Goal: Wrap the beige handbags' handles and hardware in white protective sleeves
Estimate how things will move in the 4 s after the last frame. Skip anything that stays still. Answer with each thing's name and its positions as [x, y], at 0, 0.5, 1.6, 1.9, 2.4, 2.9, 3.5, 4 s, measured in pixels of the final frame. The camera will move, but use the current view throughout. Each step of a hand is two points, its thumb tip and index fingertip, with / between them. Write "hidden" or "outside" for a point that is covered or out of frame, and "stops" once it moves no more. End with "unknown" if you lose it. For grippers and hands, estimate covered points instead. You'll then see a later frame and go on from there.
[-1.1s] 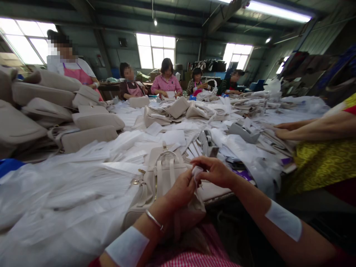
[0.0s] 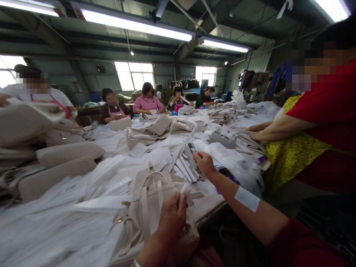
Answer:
white protective sleeve: [185, 191] [185, 192] [191, 194] [191, 194] [182, 194] [182, 193] [193, 198] [195, 195]
left hand: [185, 194]/[187, 205] [186, 194]/[187, 203] [187, 204]/[189, 204] [186, 204]/[188, 192] [184, 193]/[188, 199] [182, 191]/[188, 196] [194, 210]/[194, 222] [192, 217]/[198, 220]
right hand: [191, 155]/[191, 161] [197, 152]/[199, 152] [190, 194]/[195, 203] [190, 196]/[195, 205] [184, 191]/[187, 190] [185, 190]/[184, 197] [195, 184]/[196, 192] [188, 200]/[191, 203]

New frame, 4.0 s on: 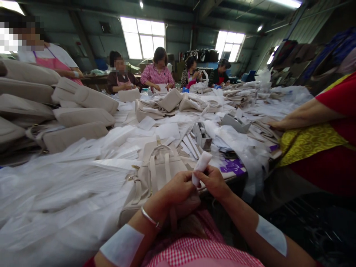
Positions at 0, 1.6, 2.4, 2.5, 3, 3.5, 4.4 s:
beige handbag: [157, 182] [157, 182] [157, 182] [157, 182] [157, 182] [157, 182] [146, 198]
white protective sleeve: [201, 167] [200, 165] [202, 165] [199, 164] [196, 166] [196, 166] [193, 171]
left hand: [197, 184]/[202, 187] [193, 180]/[192, 184] [194, 182]/[195, 172] [193, 178]/[194, 176] [193, 174]/[199, 177] [194, 177]/[199, 178] [137, 182]/[141, 183]
right hand: [194, 171]/[196, 173] [211, 142]/[210, 148] [198, 175]/[197, 179] [198, 176]/[196, 173] [195, 173]/[196, 178] [193, 174]/[193, 179] [145, 190]/[149, 196]

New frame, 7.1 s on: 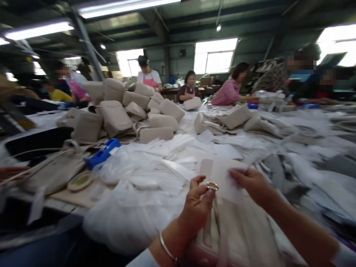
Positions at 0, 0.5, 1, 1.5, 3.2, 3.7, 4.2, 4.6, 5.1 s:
beige handbag: [236, 226] [232, 238] [236, 246] [233, 245] [237, 230] stops
white protective sleeve: [227, 178] [223, 190] [228, 187] [226, 195] [236, 196] [238, 195] [238, 197] [241, 199] [241, 201]
left hand: [216, 190]/[221, 189] [223, 190]/[210, 172] [229, 191]/[221, 195] [217, 184]/[227, 196] [237, 200]/[231, 211] [239, 201]/[232, 211] [240, 204]/[238, 208] [237, 204]/[233, 207] [230, 207]/[236, 196]
right hand: [233, 171]/[232, 175] [230, 190]/[220, 182] [230, 189]/[225, 187] [232, 188]/[228, 189] [287, 177]/[284, 175] [316, 170]/[317, 169] [313, 189]/[312, 192] [259, 199]/[260, 209] [237, 199]/[246, 213]

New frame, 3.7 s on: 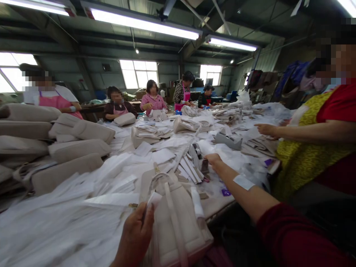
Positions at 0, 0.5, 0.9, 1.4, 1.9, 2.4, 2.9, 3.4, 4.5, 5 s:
white protective sleeve: [154, 200] [155, 201] [158, 201] [160, 203] [158, 203] [148, 210] [153, 210] [154, 210] [154, 204] [155, 203]
left hand: [153, 205]/[152, 219] [156, 207]/[158, 211] [156, 208]/[156, 213] [154, 214]/[157, 200] [153, 208]/[156, 210] [146, 205]/[156, 211] [142, 218]/[157, 222] [149, 229]/[152, 239] [150, 222]/[150, 236] [151, 224]/[152, 229]
right hand: [202, 150]/[204, 150] [205, 162]/[206, 164] [166, 194]/[170, 200] [156, 204]/[164, 212] [159, 206]/[161, 195] [153, 203]/[157, 209] [156, 194]/[160, 201] [157, 196]/[161, 203] [196, 153]/[197, 152] [204, 155]/[205, 156]

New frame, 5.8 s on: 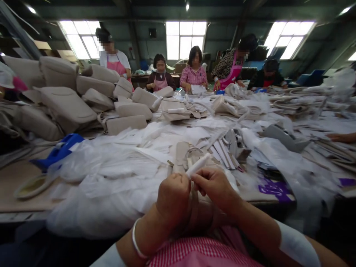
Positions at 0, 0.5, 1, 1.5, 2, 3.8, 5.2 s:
beige handbag: [197, 197] [197, 197] [197, 197] [197, 197] [197, 197] [196, 194] [190, 167]
white protective sleeve: [232, 182] [232, 182] [232, 182] [232, 182] [232, 182] [231, 183] [211, 148]
white protective sleeve: [197, 165] [198, 164] [196, 165] [191, 167] [190, 164] [179, 178] [172, 148]
left hand: [185, 182]/[187, 186] [184, 183]/[189, 168] [186, 182]/[188, 178] [183, 180]/[184, 184] [186, 179]/[190, 184] unknown
right hand: [191, 175]/[196, 186] [186, 176]/[192, 186] [187, 175]/[190, 186] [189, 180]/[189, 177] [188, 177]/[189, 184] [230, 195]/[227, 190] [190, 181]/[185, 191]

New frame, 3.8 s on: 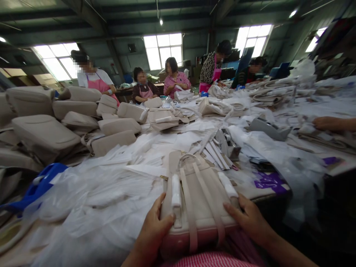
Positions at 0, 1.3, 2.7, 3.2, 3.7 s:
beige handbag: [196, 204] [181, 181] hidden hidden hidden
white protective sleeve: [228, 186] [202, 153] stops
white protective sleeve: [176, 191] [164, 161] stops
right hand: [227, 201]/[224, 196] [183, 198]/[179, 209] unknown

